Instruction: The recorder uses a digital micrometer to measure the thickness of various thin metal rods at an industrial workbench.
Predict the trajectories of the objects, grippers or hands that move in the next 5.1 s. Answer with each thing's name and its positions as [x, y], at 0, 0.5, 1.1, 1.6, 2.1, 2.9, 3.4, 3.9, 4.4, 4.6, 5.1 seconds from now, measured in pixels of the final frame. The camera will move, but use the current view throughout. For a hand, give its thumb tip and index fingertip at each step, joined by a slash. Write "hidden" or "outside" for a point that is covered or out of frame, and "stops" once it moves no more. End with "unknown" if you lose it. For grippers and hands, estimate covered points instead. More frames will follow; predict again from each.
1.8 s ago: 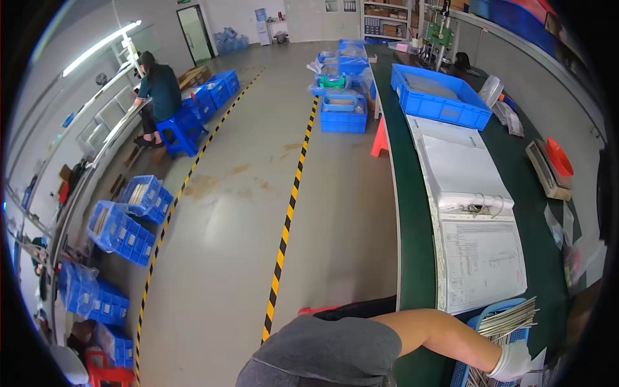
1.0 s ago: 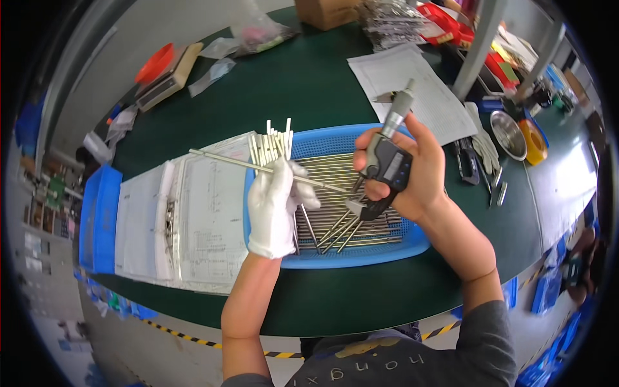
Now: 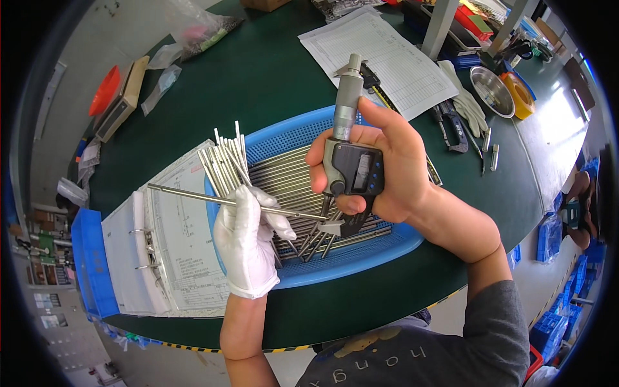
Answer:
thin metal rod: [237, 203] [238, 205] [246, 205] [248, 209] [260, 209] [272, 214] [277, 217] [294, 218] [298, 220] [305, 222] [314, 221]
left hand: [236, 193]/[264, 201] [235, 192]/[262, 202] [247, 191]/[273, 203] [222, 192]/[253, 200] [238, 194]/[268, 201] [226, 195]/[256, 203] [215, 194]/[245, 203] [235, 196]/[266, 207] [211, 194]/[243, 203] [214, 194]/[246, 204] [222, 194]/[259, 206]
right hand: [367, 97]/[315, 161] [361, 95]/[311, 162] [360, 101]/[310, 161] [359, 99]/[308, 165] [361, 99]/[312, 163] [362, 100]/[310, 164] [359, 98]/[309, 174] [365, 93]/[313, 168] stops

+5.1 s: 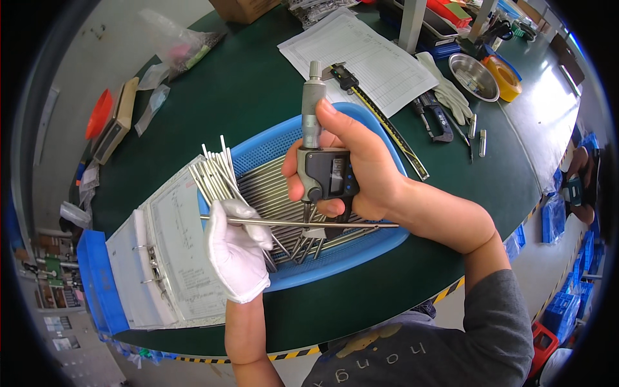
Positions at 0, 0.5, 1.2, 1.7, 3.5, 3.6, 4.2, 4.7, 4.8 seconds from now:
thin metal rod: [299, 223] [308, 226] [318, 226] [330, 225] [349, 230] [349, 231] [355, 232] stops
left hand: [211, 205]/[245, 213] [210, 204]/[242, 213] [213, 203]/[240, 212] [222, 201]/[253, 212] [254, 208]/[276, 226] [256, 209]/[277, 227] [259, 212]/[278, 238] [272, 208]/[287, 248] unknown

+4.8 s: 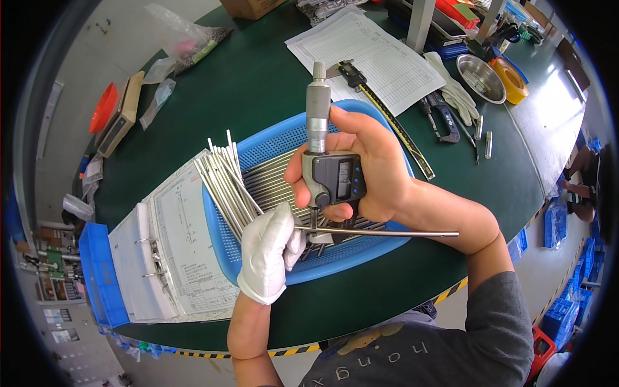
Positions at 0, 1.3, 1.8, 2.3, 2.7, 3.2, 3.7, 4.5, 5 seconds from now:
digital micrometer: [333, 175] [331, 172] [332, 160] [336, 154] [339, 159] [339, 163] [337, 166] stops
thin metal rod: [364, 232] [361, 229] [359, 215] [262, 238] [194, 211] [246, 207] stops
right hand: [336, 105]/[295, 177] [345, 94]/[294, 174] [348, 90]/[301, 150] [349, 86]/[308, 143] [343, 100]/[306, 152] [348, 96]/[305, 157] [348, 94]/[302, 161] [346, 94]/[294, 159] [342, 92]/[300, 165]

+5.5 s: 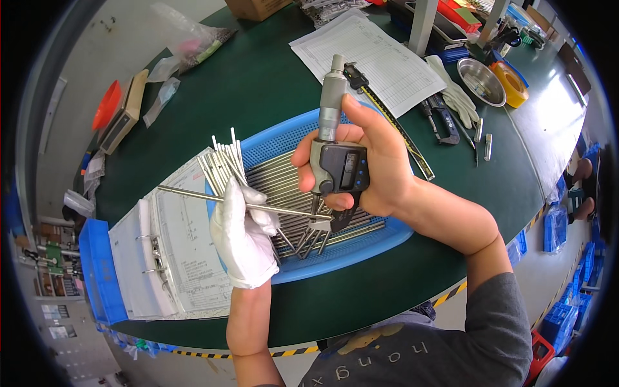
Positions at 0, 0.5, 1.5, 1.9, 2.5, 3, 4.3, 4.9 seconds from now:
digital micrometer: [339, 165] [335, 167] [336, 168] [336, 168] [430, 77] [364, 134] [342, 170] [337, 173]
thin metal rod: [249, 206] [245, 206] [236, 207] [236, 205] hidden hidden hidden hidden
thin metal rod: hidden hidden hidden hidden hidden [275, 187] [233, 200] [235, 208]
right hand: [350, 92]/[300, 161] [347, 92]/[298, 163] [349, 93]/[302, 165] [341, 95]/[300, 170] [468, 36]/[403, 33] [391, 67]/[324, 111] [362, 96]/[308, 163] [348, 97]/[297, 169]

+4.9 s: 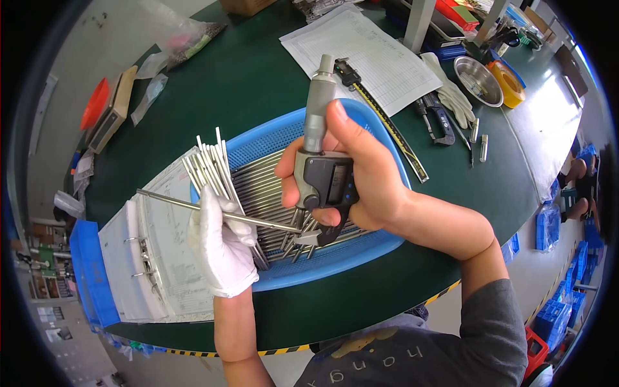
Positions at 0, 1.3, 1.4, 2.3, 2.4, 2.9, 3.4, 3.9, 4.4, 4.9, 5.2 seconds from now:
thin metal rod: [219, 213] [240, 218] [243, 217] [261, 223] [259, 224] [277, 226] [281, 226] [298, 228] [306, 227] [321, 232] [324, 231]
left hand: [195, 193]/[225, 205] [211, 196]/[244, 207] [213, 195]/[246, 207] [218, 196]/[254, 214] [214, 196]/[250, 212] [213, 198]/[248, 212] [202, 199]/[235, 211] [217, 199]/[255, 214] [208, 197]/[245, 212] [229, 198]/[270, 215] [226, 199]/[266, 215]

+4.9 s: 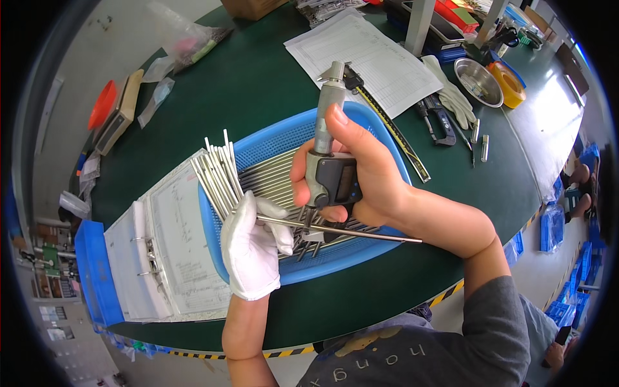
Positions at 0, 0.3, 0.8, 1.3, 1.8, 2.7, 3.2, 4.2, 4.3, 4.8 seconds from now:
digital micrometer: [332, 178] [333, 178] [332, 177] [331, 176] [331, 176] [334, 174] [329, 168] [333, 164] stops
thin metal rod: [327, 229] [329, 229] [332, 230] [336, 231] [342, 230] [359, 230] [350, 223] [227, 202] [231, 202] [257, 201]
left hand: [237, 196]/[277, 213] [234, 197]/[273, 213] [236, 197]/[276, 213] [229, 197]/[264, 211] [242, 195]/[279, 213] [275, 204]/[285, 214] [335, 228]/[343, 215] [208, 193]/[226, 190] [217, 192]/[234, 190] [248, 191]/[261, 190]
right hand: [341, 98]/[296, 177] [349, 101]/[293, 172] [341, 100]/[294, 175] [345, 98]/[290, 169] [340, 100]/[295, 174] [339, 100]/[298, 171] [342, 100]/[299, 159] stops

